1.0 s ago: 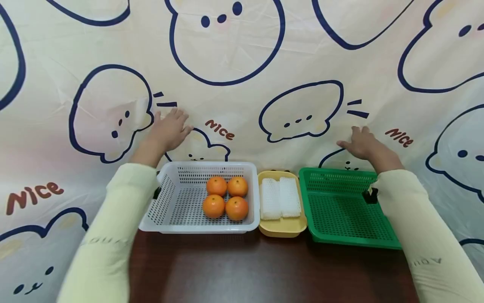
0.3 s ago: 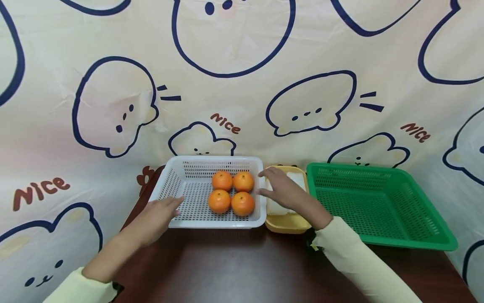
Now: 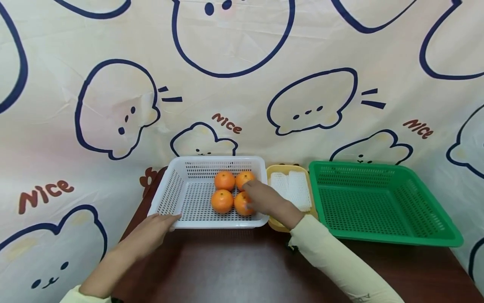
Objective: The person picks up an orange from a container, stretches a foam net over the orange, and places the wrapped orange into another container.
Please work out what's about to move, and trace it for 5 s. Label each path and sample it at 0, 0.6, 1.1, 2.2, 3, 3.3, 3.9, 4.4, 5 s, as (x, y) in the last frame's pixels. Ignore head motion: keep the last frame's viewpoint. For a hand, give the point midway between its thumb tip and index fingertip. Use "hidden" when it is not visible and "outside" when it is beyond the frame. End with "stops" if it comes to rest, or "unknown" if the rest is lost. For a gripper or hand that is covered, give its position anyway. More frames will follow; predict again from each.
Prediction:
orange: (243, 205) (241, 205) (241, 205) (257, 190) (284, 209) (289, 219) (292, 243) (291, 250) (290, 254)
left hand: (174, 223) (173, 225) (174, 225) (250, 189) (276, 208) (282, 217) (286, 241) (285, 248) (285, 254)
right hand: (238, 199) (238, 201) (237, 201) (250, 190) (278, 208) (284, 217) (288, 243) (287, 250) (285, 255)

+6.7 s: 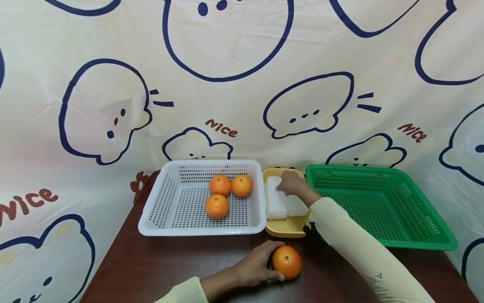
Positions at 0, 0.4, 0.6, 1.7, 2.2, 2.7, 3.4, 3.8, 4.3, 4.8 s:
white foam net sleeve: (296, 199) (294, 199) (294, 199) (292, 192) (293, 206) (294, 216) (291, 219) (298, 227) (299, 231) (292, 221)
left hand: (280, 260) (280, 261) (280, 260) (274, 217) (275, 200) (281, 206) (280, 212) (287, 218) (286, 220) (277, 207)
right hand: (275, 189) (273, 193) (273, 192) (285, 184) (285, 200) (284, 211) (295, 217) (290, 218) (287, 230) (290, 221)

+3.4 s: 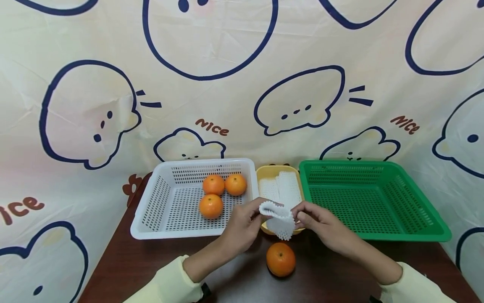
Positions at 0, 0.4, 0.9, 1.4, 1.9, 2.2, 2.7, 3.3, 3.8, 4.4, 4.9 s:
white foam net sleeve: (278, 220) (286, 228) (287, 231) (281, 221) (277, 228) (287, 226) (286, 232) (280, 257) stops
left hand: (272, 211) (279, 217) (278, 218) (269, 206) (276, 220) (275, 221) (264, 218) (262, 242) stops
right hand: (287, 216) (283, 216) (281, 229) (283, 219) (280, 220) (284, 215) (292, 226) (287, 243) stops

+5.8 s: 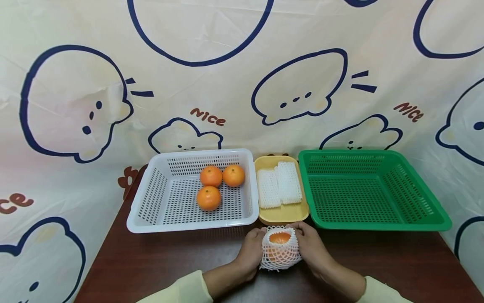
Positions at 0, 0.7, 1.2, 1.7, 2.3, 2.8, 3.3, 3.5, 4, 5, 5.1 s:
orange: (280, 247) (280, 242) (282, 240) (281, 238) (284, 239) (299, 216) (295, 214) (300, 212) (322, 166) (318, 177) (317, 177)
white foam net sleeve: (280, 248) (280, 243) (281, 243) (280, 241) (283, 241) (297, 223) (294, 220) (299, 218) (321, 167) (318, 179) (317, 179)
left hand: (264, 231) (267, 227) (274, 228) (269, 220) (267, 222) (266, 219) (280, 212) (284, 207) (312, 207) (322, 225) (322, 225)
right hand: (284, 228) (284, 223) (282, 223) (281, 225) (278, 237) (292, 214) (293, 214) (298, 208) (318, 167) (311, 178) (311, 178)

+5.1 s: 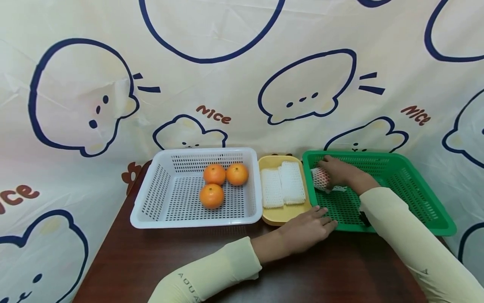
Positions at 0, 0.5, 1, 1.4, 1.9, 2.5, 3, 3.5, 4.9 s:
white foam net sleeve: (322, 179) (323, 179) (323, 179) (323, 178) (324, 178) (332, 178) stops
right hand: (315, 179) (315, 178) (316, 178) (316, 177) (316, 173) (274, 174) (217, 184) (204, 196) (208, 192)

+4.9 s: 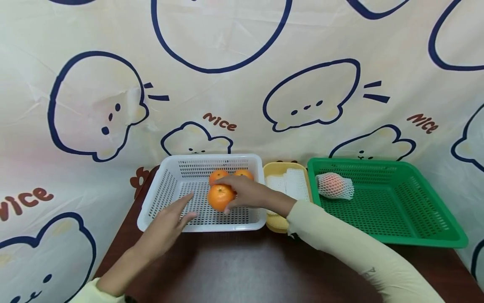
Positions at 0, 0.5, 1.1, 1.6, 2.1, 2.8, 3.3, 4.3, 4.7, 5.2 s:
orange: (222, 197) (250, 191) (275, 216) (288, 238) (288, 256) stops
left hand: (192, 203) (242, 189) (269, 212) (283, 236) (282, 252) stops
right hand: (213, 197) (242, 191) (271, 213) (285, 238) (285, 255) (286, 253) (286, 254) (284, 255) (287, 228) (280, 192)

